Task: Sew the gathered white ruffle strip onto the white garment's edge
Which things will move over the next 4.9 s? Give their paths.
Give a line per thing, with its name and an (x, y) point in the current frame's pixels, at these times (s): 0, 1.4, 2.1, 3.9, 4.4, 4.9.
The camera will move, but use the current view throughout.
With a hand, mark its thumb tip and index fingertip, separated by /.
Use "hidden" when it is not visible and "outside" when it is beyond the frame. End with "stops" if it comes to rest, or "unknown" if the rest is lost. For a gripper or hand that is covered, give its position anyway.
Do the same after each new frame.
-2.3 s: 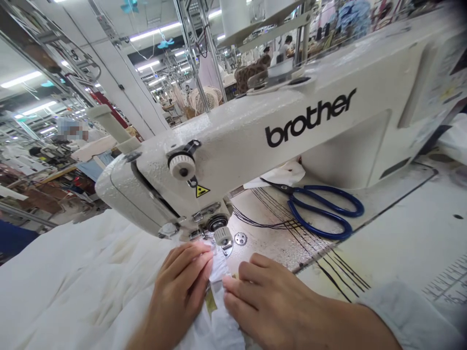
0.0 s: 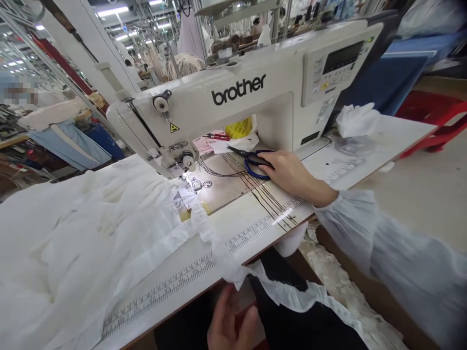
gathered white ruffle strip: (230, 267) outside (222, 340) hidden (201, 239) (171, 255)
blue-handled scissors: (254, 160) (275, 185) (279, 183) (279, 183) (279, 183) (275, 181)
left hand: (251, 298)/(236, 277) (174, 329)/(193, 315) (164, 320)/(178, 331) unknown
right hand: (262, 165)/(257, 160) (290, 220)/(282, 212) outside unknown

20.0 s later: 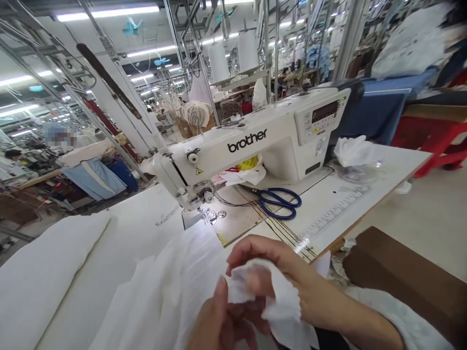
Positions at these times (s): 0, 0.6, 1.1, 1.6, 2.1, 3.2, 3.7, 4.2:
gathered white ruffle strip: (277, 297) outside (236, 339) (214, 253) (205, 241) (208, 242) (207, 234) (206, 230)
white garment: hidden (141, 342) (152, 316) (186, 265) (198, 250) (195, 254) (190, 243) (192, 240)
right hand: (239, 273)/(232, 272) outside/(219, 308) outside (221, 250)/(212, 241) unknown

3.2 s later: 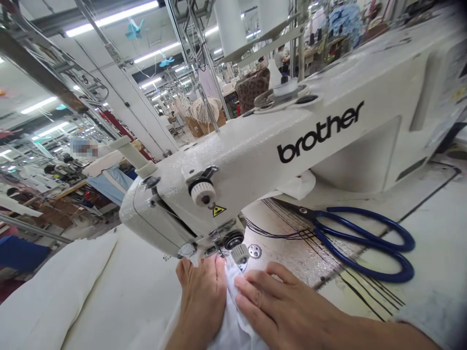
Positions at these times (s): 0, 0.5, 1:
white garment: (219, 335) (209, 329) (211, 324)

